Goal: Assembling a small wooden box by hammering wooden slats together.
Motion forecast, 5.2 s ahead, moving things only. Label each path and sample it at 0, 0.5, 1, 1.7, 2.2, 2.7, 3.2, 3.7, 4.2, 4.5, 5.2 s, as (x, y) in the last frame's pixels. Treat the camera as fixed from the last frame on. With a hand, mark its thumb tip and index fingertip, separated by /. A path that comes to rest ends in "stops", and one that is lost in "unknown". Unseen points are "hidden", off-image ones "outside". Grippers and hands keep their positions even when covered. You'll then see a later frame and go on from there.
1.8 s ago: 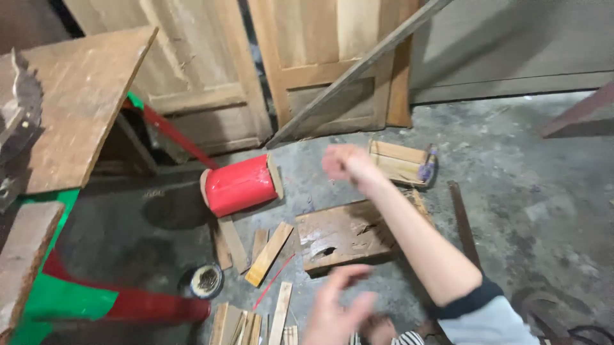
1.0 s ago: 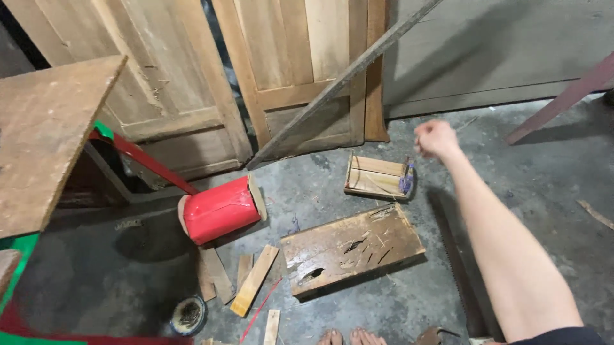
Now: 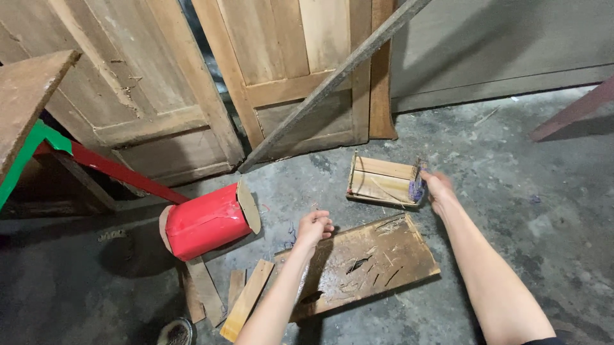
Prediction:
wooden slat box with hoop ends: (385, 180) (382, 183) (379, 178) (382, 167) (382, 170) (325, 223) (336, 246) (339, 245) (338, 245) (339, 246) (337, 237)
thin curved wooden stick: (386, 191) (386, 191) (383, 187) (384, 176) (386, 178) (325, 228) (333, 247) (335, 246) (332, 247) (334, 247) (330, 236)
left hand: (326, 219)/(327, 215) (321, 224)/(323, 218) (315, 229)/(319, 222) (318, 227)/(321, 220) (313, 205)/(315, 204) (257, 236)/(271, 231) (291, 270)/(290, 261) (306, 275)/(299, 269) (300, 278)/(297, 271) (302, 279)/(298, 271) (301, 267)/(296, 257)
right hand: (419, 168)/(432, 172) (419, 174)/(419, 174) (411, 161)/(411, 161) (412, 150)/(412, 150) (420, 152)/(419, 148) (381, 218)/(376, 213) (400, 247)/(395, 253) (399, 246)/(392, 255) (407, 262)/(394, 253) (386, 259)/(381, 258) (374, 250)/(377, 250)

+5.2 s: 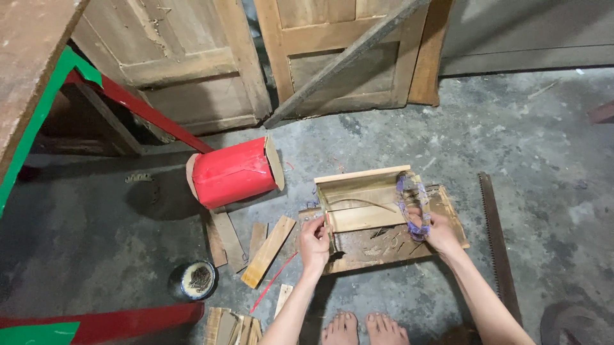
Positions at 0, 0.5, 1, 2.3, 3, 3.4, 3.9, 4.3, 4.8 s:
left hand: (329, 228)/(324, 218) (329, 230)/(325, 218) (333, 229)/(328, 218) (332, 230)/(329, 223) (332, 231)/(330, 224) (327, 231)/(326, 224) (332, 226)/(332, 228) (332, 229)/(335, 227) (330, 230)/(331, 224)
right hand: (407, 218)/(410, 218) (408, 264)/(402, 259) (337, 230)/(329, 225) (335, 227)/(331, 224) (337, 228)/(332, 224) (338, 228)/(337, 226) (339, 230)/(337, 227) (338, 232)/(339, 228) (416, 303)/(410, 292)

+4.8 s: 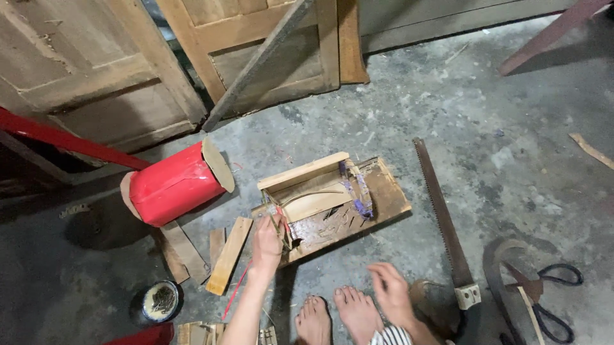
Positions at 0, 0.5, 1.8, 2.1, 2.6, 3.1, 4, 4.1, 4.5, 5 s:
wooden slat box with hoop ends: (310, 192) (311, 191) (317, 191) (319, 191) (320, 192) (319, 190) (322, 194) (322, 194) (315, 195) (316, 194)
claw hammer: (431, 305) (431, 306) (328, 248) (313, 227) (292, 214) (306, 209) (314, 209) (314, 208) (312, 208) (309, 210)
left hand: (283, 226)/(282, 219) (289, 224)/(282, 219) (285, 228)/(274, 217) (284, 228)/(278, 220) (285, 227)/(278, 223) (285, 227)/(278, 222) (287, 229)/(283, 232) (291, 231)/(282, 231) stops
right hand: (373, 278)/(367, 269) (425, 314)/(437, 299) (331, 259)/(337, 233) (321, 240)/(324, 216) (297, 227)/(305, 210) (311, 219)/(319, 204) (316, 219)/(324, 204) (315, 220)/(324, 205) (314, 223)/(323, 209) (315, 225)/(310, 223)

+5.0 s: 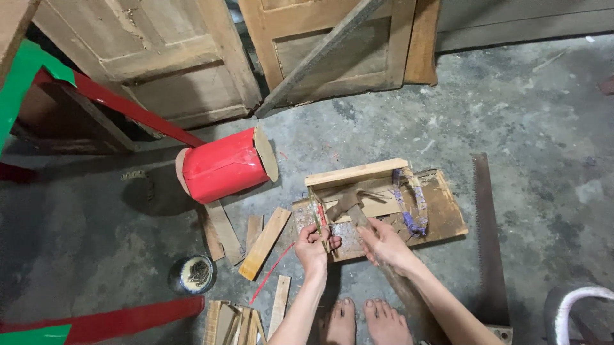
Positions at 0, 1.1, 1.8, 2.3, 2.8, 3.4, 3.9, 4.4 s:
claw hammer: (357, 215) (347, 225) (344, 229) (343, 229) (343, 227) (371, 210) (355, 217) (337, 227)
right hand: (359, 230)/(353, 226) (349, 245)/(347, 245) (346, 248)/(350, 239) (344, 248)/(349, 241) (345, 246)/(349, 240) (371, 222)/(367, 227) (356, 234)/(355, 235) (339, 239)/(347, 260)

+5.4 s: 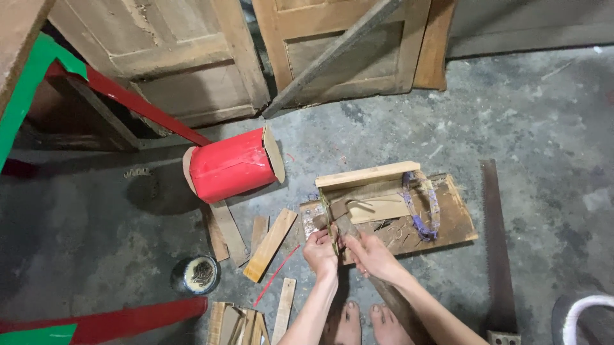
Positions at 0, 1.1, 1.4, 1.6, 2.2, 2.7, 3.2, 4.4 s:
claw hammer: (346, 225) (365, 224) (365, 225) (365, 220) (341, 230) (340, 229) (338, 226) (381, 218)
left hand: (335, 229)/(330, 234) (338, 254)/(338, 245) (337, 253)/(336, 243) (336, 252)/(334, 242) (337, 253)/(333, 244) (333, 256)/(330, 242) (337, 252)/(333, 241) (340, 252)/(335, 241)
right hand: (347, 240)/(351, 252) (365, 236)/(368, 249) (371, 244)/(377, 234) (373, 244)/(378, 232) (356, 255)/(353, 227) (355, 254)/(354, 224) (377, 310)/(379, 301) (387, 242)/(391, 223)

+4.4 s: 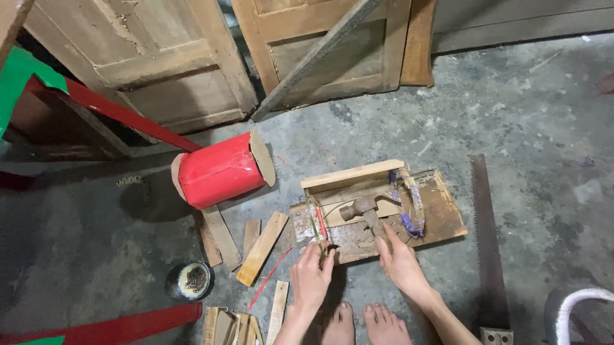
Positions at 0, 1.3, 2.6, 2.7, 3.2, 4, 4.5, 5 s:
wooden slat box with hoop ends: (359, 197) (360, 198) (369, 197) (369, 197) (372, 196) (367, 197) stops
claw hammer: (372, 219) (373, 220) (345, 234) (344, 236) (340, 234) (332, 230) (336, 220) (327, 228)
thin curved wooden stick: (340, 202) (272, 259) (216, 272) stops
left hand: (332, 255)/(326, 244) (275, 265)/(272, 263) (330, 256)/(327, 240) stops
right hand: (378, 243)/(382, 224) (378, 244)/(384, 225) (355, 261)/(358, 240) (355, 264)/(358, 243) (349, 263)/(351, 237) (347, 255)/(345, 229) (349, 245)/(348, 218) (343, 253)/(339, 223)

